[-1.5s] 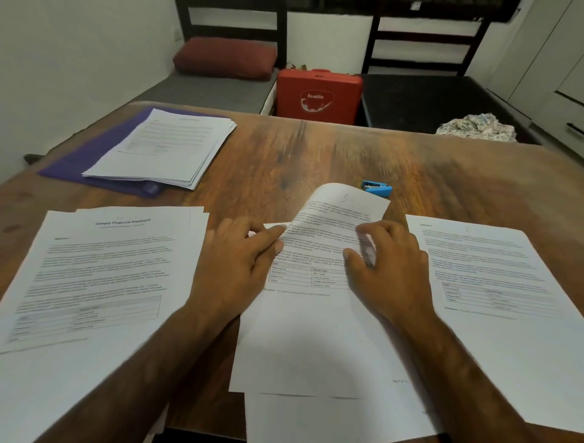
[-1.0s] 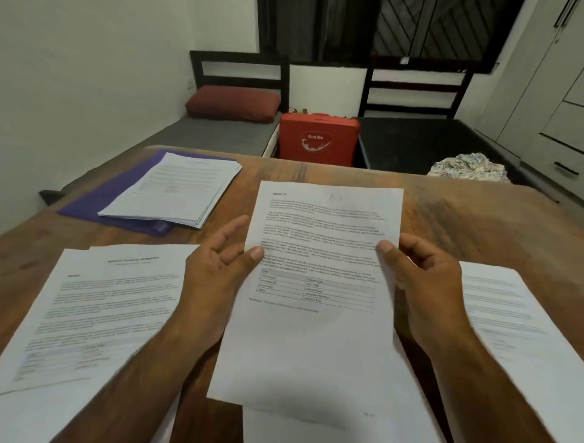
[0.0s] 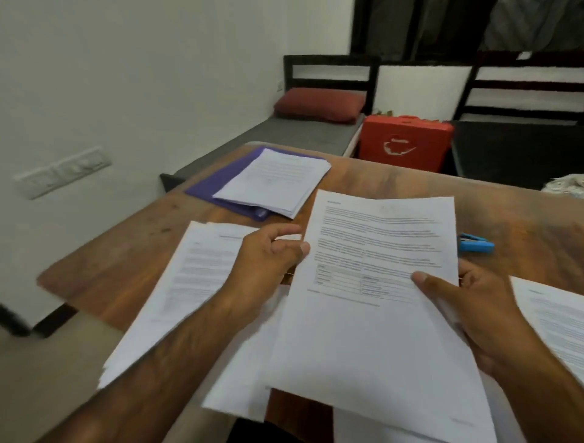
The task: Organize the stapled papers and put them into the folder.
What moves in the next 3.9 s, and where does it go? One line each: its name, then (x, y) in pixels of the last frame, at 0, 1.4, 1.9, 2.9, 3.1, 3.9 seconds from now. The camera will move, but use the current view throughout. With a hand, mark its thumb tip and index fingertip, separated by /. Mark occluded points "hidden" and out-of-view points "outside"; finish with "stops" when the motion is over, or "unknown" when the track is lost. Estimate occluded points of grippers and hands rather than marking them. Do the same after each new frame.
stack of printed papers titled Sample Financial Statement: (187, 297) (197, 269) (199, 247) (213, 295) (194, 293) (194, 293)
printed sheet, Section 4: (379, 301) (293, 305) (276, 294) hidden hidden hidden
left hand: (306, 245)/(303, 231) (123, 291)/(128, 287) (100, 288)/(113, 282) (162, 285)/(151, 266) (262, 297)/(251, 292) (356, 284)/(339, 258)
right hand: (416, 276)/(415, 259) (323, 279)/(322, 266) (294, 268)/(294, 254) (290, 266)/(283, 271) (310, 274)/(301, 277) (424, 289)/(445, 265)

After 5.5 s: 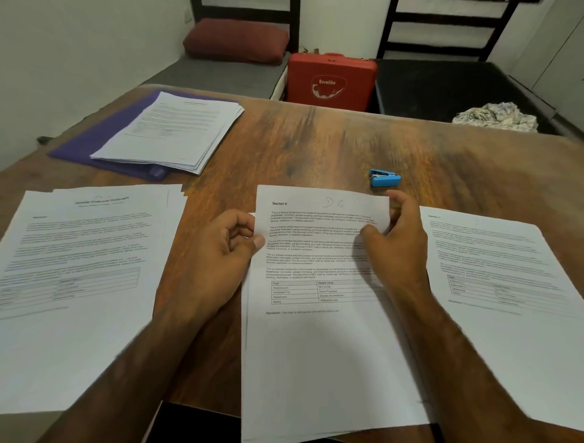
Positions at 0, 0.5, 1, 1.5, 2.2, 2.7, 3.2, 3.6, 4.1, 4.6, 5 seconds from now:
stack of printed papers titled Sample Financial Statement: (73, 279) (73, 279) (73, 279) (73, 279) (73, 279) (73, 279) (73, 279) (73, 279) (73, 279) (82, 289) (81, 281)
printed sheet, Section 5: (506, 297) (506, 297) (506, 297) (506, 297) (506, 297) (526, 313) (477, 251) (308, 228) (190, 264) (205, 261) (208, 268)
printed sheet, Section 6: (330, 300) (326, 319) (325, 317) (327, 315) (306, 310) stops
left hand: (264, 236)/(262, 230) (250, 253)/(266, 270) (263, 249)/(262, 231) (258, 245)/(256, 230) (478, 276)/(428, 245) (495, 283)/(474, 243) (450, 231)/(448, 204) (264, 206)/(262, 178) (121, 275)/(122, 246) (26, 268)/outside (29, 294)/outside
right hand: (359, 226)/(386, 194) (384, 227)/(373, 239) (380, 226)/(374, 240) (358, 233)/(367, 208) (505, 278)/(516, 259) (506, 275)/(530, 263) (524, 245)/(563, 232) (357, 224)/(359, 213) (244, 253)/(242, 237) (248, 254)/(244, 241) (247, 254)/(243, 245)

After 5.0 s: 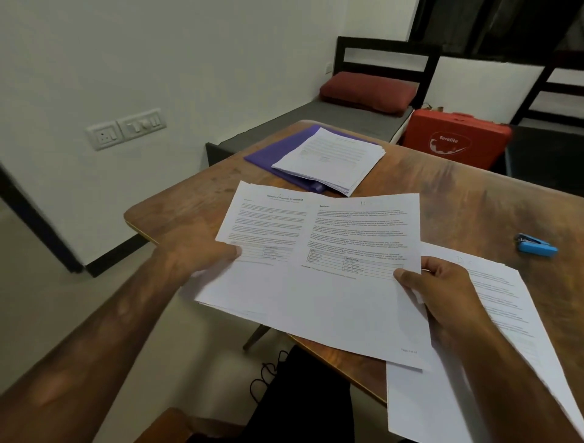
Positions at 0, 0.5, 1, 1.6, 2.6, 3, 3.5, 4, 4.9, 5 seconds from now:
stack of printed papers titled Sample Financial Statement: (260, 251) (257, 232) (233, 187) (279, 246) (240, 253) stops
printed sheet, Section 5: (358, 272) (359, 269) (335, 255) hidden hidden hidden hidden hidden hidden hidden
printed sheet, Section 6: (488, 329) (488, 329) (488, 329) (488, 329) (488, 329) (494, 323) (494, 320) (499, 312) (360, 270) (334, 262)
left hand: (240, 248)/(224, 237) (227, 233)/(224, 220) (172, 215)/(177, 205) (233, 238)/(230, 233) (424, 269)/(396, 239) (426, 272)/(403, 242) (411, 267)/(406, 262) (404, 252)/(400, 254) (257, 219)/(258, 224) (229, 223)/(222, 231)
right hand: (398, 272)/(395, 263) (397, 268)/(398, 260) (371, 256)/(372, 245) (326, 242)/(313, 247) (495, 295)/(483, 287) (496, 294)/(481, 288) (496, 294)/(482, 289) (504, 289)/(520, 268) (390, 241)/(386, 234) (370, 236)/(366, 227)

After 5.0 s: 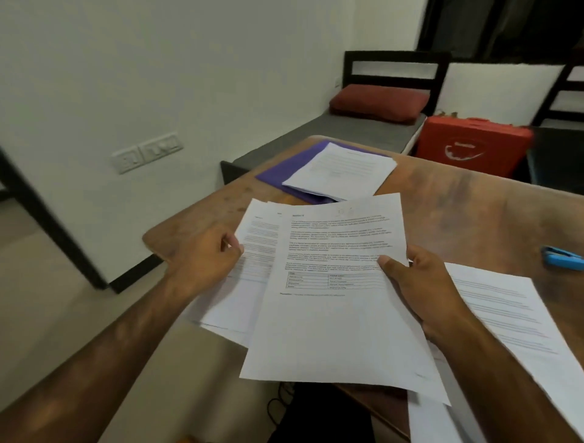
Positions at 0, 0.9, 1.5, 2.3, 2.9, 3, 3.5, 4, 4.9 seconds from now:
stack of printed papers titled Sample Financial Statement: (245, 272) (253, 262) (207, 217) (299, 250) (296, 284) (297, 274) stops
printed sheet, Section 6: (342, 288) (318, 291) (320, 283) (300, 351) hidden hidden hidden hidden hidden
printed sheet, Section 7: (502, 343) (502, 343) (502, 343) (502, 343) (502, 343) (502, 343) (502, 343) (508, 351) (442, 294)
left hand: (240, 244)/(234, 252) (234, 273)/(230, 274) (145, 255)/(152, 253) (241, 260)/(239, 261) (265, 267)/(255, 260) (315, 279)/(306, 275) (436, 291)/(405, 266) (443, 289)/(437, 259) (360, 233)/(353, 219)
right hand: (382, 254)/(378, 245) (360, 259)/(361, 250) (367, 257)/(363, 250) (339, 242)/(332, 235) (391, 254)/(381, 252) (403, 263)/(392, 261) (516, 304)/(528, 301) (519, 306)/(527, 302) (463, 282)/(454, 271)

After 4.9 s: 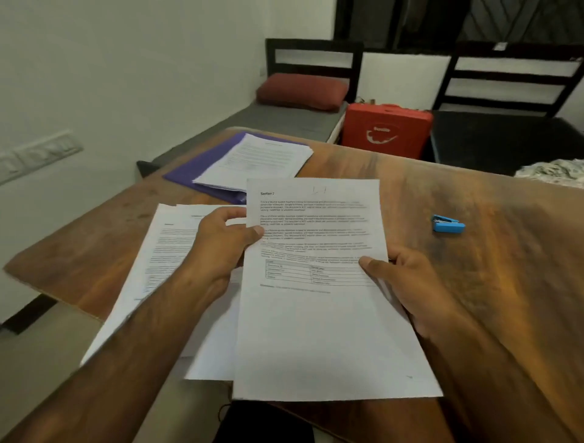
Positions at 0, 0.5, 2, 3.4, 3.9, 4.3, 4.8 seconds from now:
stack of printed papers titled Sample Financial Statement: (169, 274) (162, 298) (227, 295) (368, 164) (367, 184) (368, 182) (362, 188)
printed sheet, Section 7: (324, 281) (257, 286) hidden hidden hidden hidden hidden
left hand: (264, 227)/(257, 213) (145, 285)/(131, 299) (171, 292)/(175, 292) (295, 183)/(298, 173) (302, 231)/(299, 203) (297, 239)/(301, 214) (298, 246)/(305, 219)
right hand: (363, 261)/(355, 251) (309, 254)/(301, 252) (295, 244)/(279, 254) (402, 203)/(401, 185) (391, 231)/(390, 213) (382, 246)/(384, 226) (385, 246)/(390, 228)

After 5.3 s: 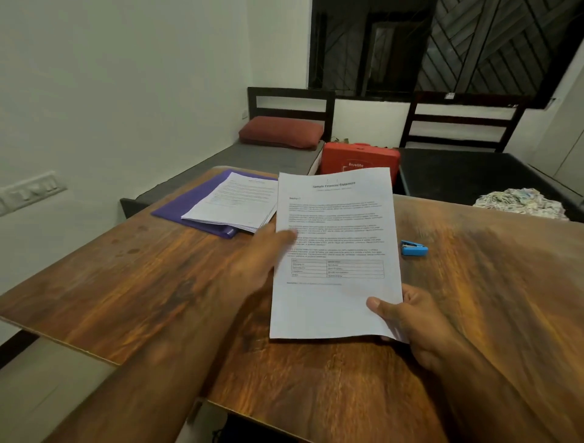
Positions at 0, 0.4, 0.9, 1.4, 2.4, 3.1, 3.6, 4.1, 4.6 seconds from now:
stack of printed papers titled Sample Financial Statement: (338, 256) (350, 283) (363, 348) (361, 344) (380, 353) (371, 353) (369, 358) stops
small blue stapler: (413, 248) (413, 248) (413, 248) (413, 248) (402, 247) (365, 262) (363, 262) stops
left hand: (298, 238)/(305, 228) (298, 210)/(296, 206) (336, 256)/(345, 254) (349, 254)/(351, 258) (340, 262)/(343, 259) (341, 264)/(346, 262) (341, 265)/(345, 260) (346, 269)/(347, 254) (363, 272)/(358, 254)
right hand: (368, 304)/(368, 286) (383, 325)/(379, 309) (362, 251)/(361, 237) (358, 254)/(353, 256) (398, 250)/(392, 236) (360, 273)/(350, 248) (351, 272)/(348, 256) (353, 273)/(347, 256) (360, 274)/(352, 260)

